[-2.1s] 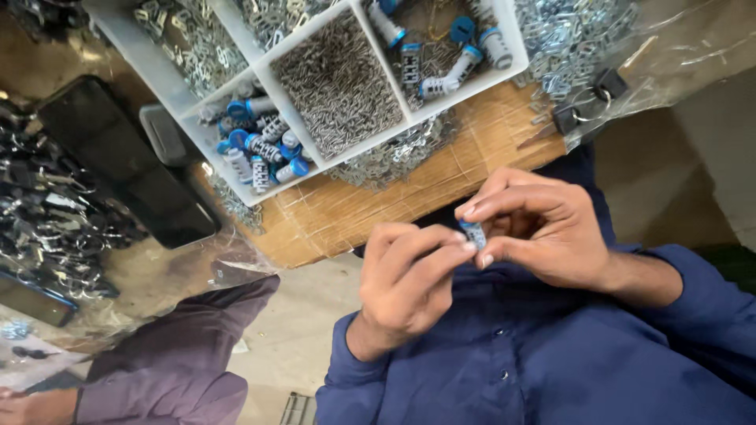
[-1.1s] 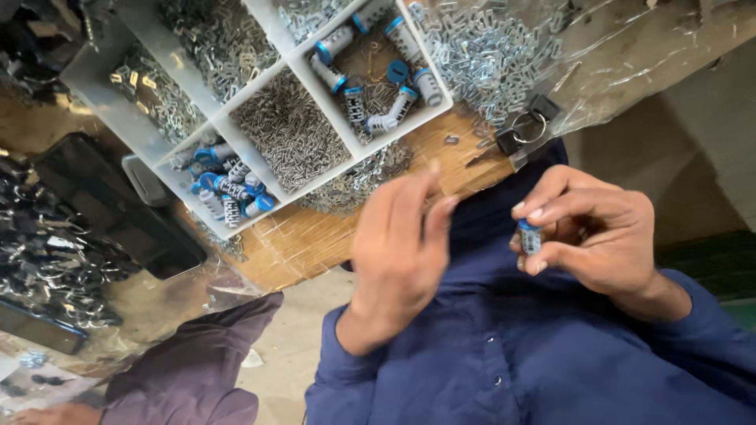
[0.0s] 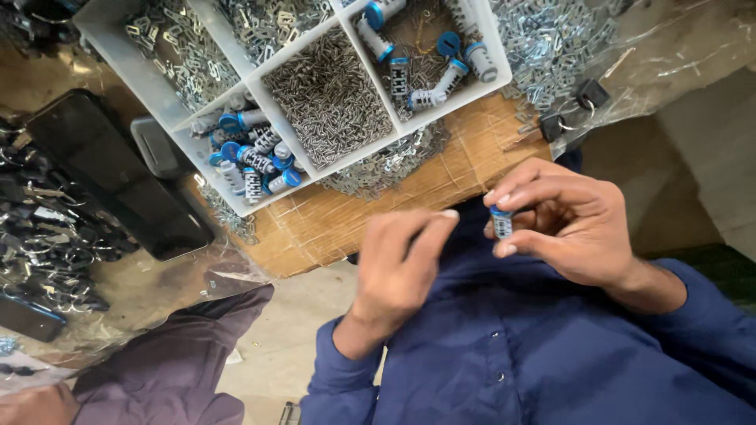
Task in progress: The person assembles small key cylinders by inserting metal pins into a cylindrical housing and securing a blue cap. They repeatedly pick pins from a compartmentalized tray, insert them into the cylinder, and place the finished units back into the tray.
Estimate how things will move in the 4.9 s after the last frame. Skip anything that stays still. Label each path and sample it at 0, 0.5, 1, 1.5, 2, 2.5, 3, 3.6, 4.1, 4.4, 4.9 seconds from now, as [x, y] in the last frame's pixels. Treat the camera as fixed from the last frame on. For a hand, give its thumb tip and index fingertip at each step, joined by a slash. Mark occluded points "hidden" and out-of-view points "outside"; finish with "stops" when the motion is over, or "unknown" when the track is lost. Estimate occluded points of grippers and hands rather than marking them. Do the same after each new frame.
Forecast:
grey key cylinder with blue cap: [502, 221] [475, 225] [613, 188] [470, 231] hidden hidden hidden hidden hidden hidden hidden
black-headed keys on a ring: [572, 112] [572, 112] [572, 112] [415, 267] hidden hidden hidden hidden hidden hidden hidden
grey key cylinder with blue cap: [399, 81] [399, 81] [399, 81] [399, 81] [399, 81] [409, 78] [306, 61] [314, 84] [307, 100] [302, 96] [303, 92]
left hand: [428, 224]/[435, 209] [459, 245]/[465, 234] [541, 188]/[539, 163] [434, 264]/[413, 261] [278, 206]/[244, 206] [305, 136]/[291, 133] [284, 104]/[257, 97] [286, 111]/[249, 99] [286, 118]/[252, 113] [286, 118]/[257, 127] [293, 120]/[264, 127]
right hand: [504, 240]/[503, 203] [481, 244]/[475, 209] [626, 198]/[615, 174] [488, 230]/[476, 216] [429, 145]/[432, 122] [410, 87]/[401, 47] [317, 87]/[276, 27] [321, 96]/[296, 49] [313, 113]/[292, 78] [308, 113]/[285, 73] [308, 103]/[287, 84]

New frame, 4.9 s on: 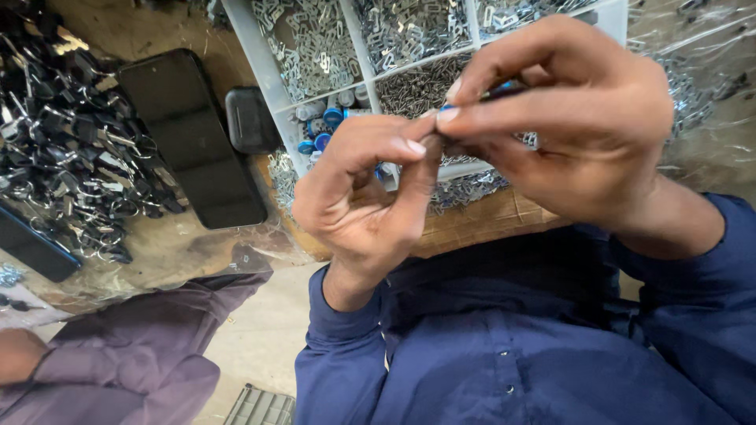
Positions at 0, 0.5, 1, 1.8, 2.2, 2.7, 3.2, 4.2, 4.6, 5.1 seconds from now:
grey key cylinder with blue cap: [448, 119] [450, 125] [467, 105] [466, 128] [481, 87] [470, 138] [470, 137] [477, 126] [486, 126] [705, 264]
left hand: [431, 142]/[412, 145] [441, 133]/[417, 133] [451, 123]/[433, 113] [448, 143]/[433, 141] [451, 126]/[447, 109] [443, 149]/[417, 145] [447, 153]/[421, 153] [444, 147]/[422, 148] [452, 149]/[416, 143] [649, 188]/[688, 167]
right hand: [453, 132]/[452, 113] [465, 126]/[461, 103] [479, 116]/[486, 73] [477, 132]/[480, 113] [489, 98]/[500, 61] [470, 149]/[487, 115] [469, 142]/[485, 120] [485, 134]/[512, 109] [485, 144]/[498, 94] [678, 283]/[728, 253]

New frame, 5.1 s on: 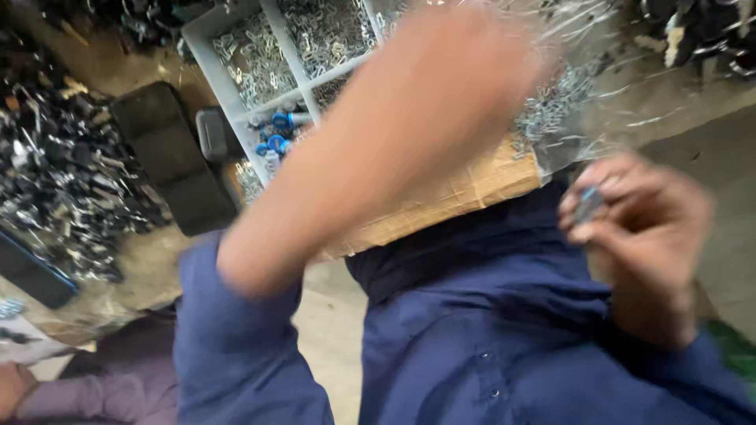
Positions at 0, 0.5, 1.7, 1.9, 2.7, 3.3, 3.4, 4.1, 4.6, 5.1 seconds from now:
grey key cylinder with blue cap: [586, 205] [533, 240] [588, 114] [592, 155] [418, 266] [440, 253] [454, 246] [478, 261] [495, 241] [453, 268]
right hand: [570, 227]/[597, 191] [539, 258]/[542, 232] [568, 136]/[607, 105] [554, 185]/[592, 140] [430, 278]/[420, 258] [449, 269]/[441, 238] [459, 263]/[453, 226] [488, 277]/[481, 248] [496, 255]/[496, 222] [460, 275]/[449, 253]

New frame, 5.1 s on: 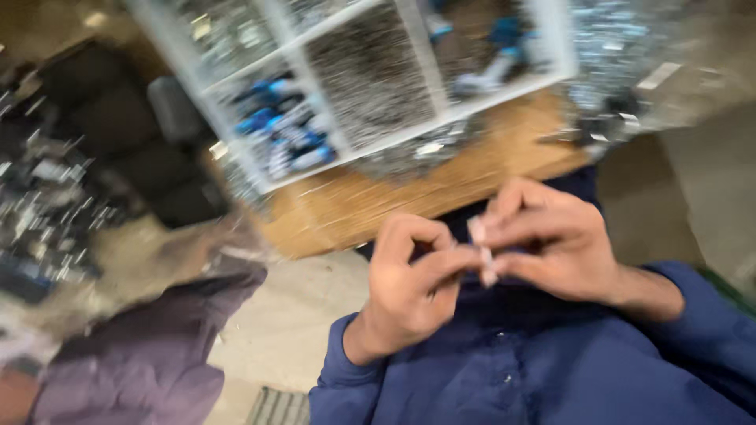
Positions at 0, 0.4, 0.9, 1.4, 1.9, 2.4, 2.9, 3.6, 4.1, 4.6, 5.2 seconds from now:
grey key cylinder with blue cap: [486, 256] [447, 261] [447, 262] [451, 239] [466, 246] [462, 284] [458, 264] [484, 236] [570, 228] [542, 228] [467, 243]
left hand: [463, 262]/[469, 250] [330, 215]/[280, 192] [322, 219]/[278, 196] [339, 242]/[333, 243] [451, 260]/[457, 247] [452, 289]/[452, 279] [442, 264]/[439, 241] [469, 237]/[473, 234] [533, 171]/[545, 131] [460, 197]/[479, 178] [445, 262]/[458, 254]
right hand: [493, 265]/[484, 238] [460, 275]/[444, 248] [458, 271]/[442, 248] [459, 255]/[448, 225] [475, 258]/[465, 228] [470, 295]/[454, 268] [469, 281]/[452, 258] [491, 254]/[486, 218] [563, 248]/[568, 210] [543, 245]/[546, 209] [472, 262]/[466, 231]

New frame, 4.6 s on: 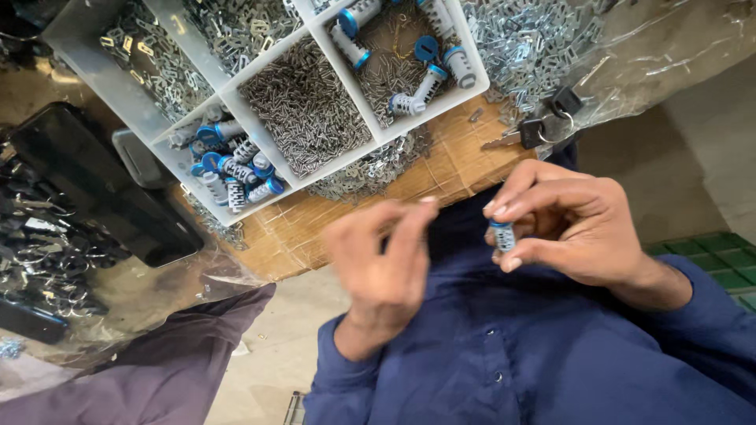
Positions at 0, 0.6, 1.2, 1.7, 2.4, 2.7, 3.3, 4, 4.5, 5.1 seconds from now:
grey key cylinder with blue cap: [503, 235] [437, 258] [441, 271] [429, 254] [601, 173] [675, 138] [682, 90] [438, 236] [431, 287] hidden
black-headed keys on a ring: [547, 120] [547, 120] [547, 120] [547, 120] [547, 120] [547, 120] [533, 107] [353, 278] [343, 304] hidden
left hand: [416, 218]/[424, 201] [415, 282]/[418, 276] [368, 253]/[358, 241] [385, 276]/[371, 281] [484, 276]/[461, 239] [535, 152]/[538, 117] [490, 148]/[491, 113] [379, 276]/[340, 269] [391, 289]/[367, 290] [295, 361]/[284, 371]
right hand: [509, 251]/[503, 216] [446, 275]/[433, 246] [449, 281]/[433, 256] [441, 270]/[427, 242] [505, 267]/[479, 250] [663, 140]/[673, 127] [694, 102]/[709, 91] [476, 219]/[463, 219] [448, 281]/[431, 276] [506, 396]/[487, 348]

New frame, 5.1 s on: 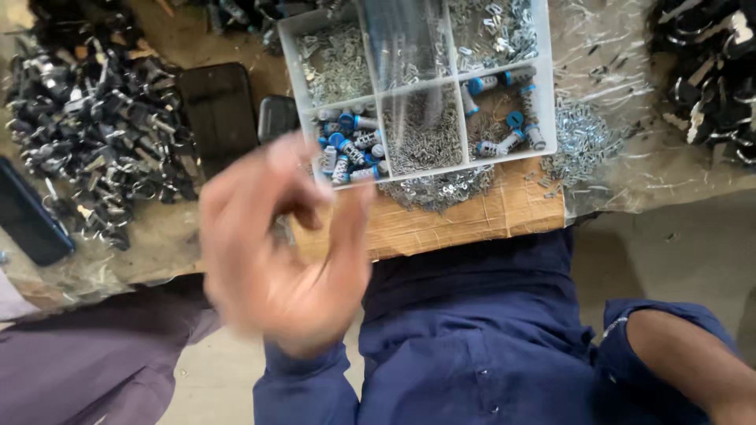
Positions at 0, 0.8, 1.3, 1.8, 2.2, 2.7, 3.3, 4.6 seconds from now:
grey key cylinder with blue cap: [491, 149] [475, 118] [465, 98] [439, 96] [438, 105] [430, 119] [426, 131] [420, 124]
left hand: [408, 244]/[425, 224] [480, 168]/[473, 141] [401, 142]/[393, 120] [399, 111]/[393, 98] [404, 113]/[397, 96] [408, 111]/[398, 98] [406, 118]/[388, 113] [409, 98]/[396, 90]
right hand: [532, 357]/[525, 312] [473, 271]/[461, 242] [452, 75]/[437, 68] [430, 91]/[428, 53] [427, 95]/[432, 61] [426, 106]/[432, 69] [418, 115]/[429, 87] [420, 110]/[426, 84]

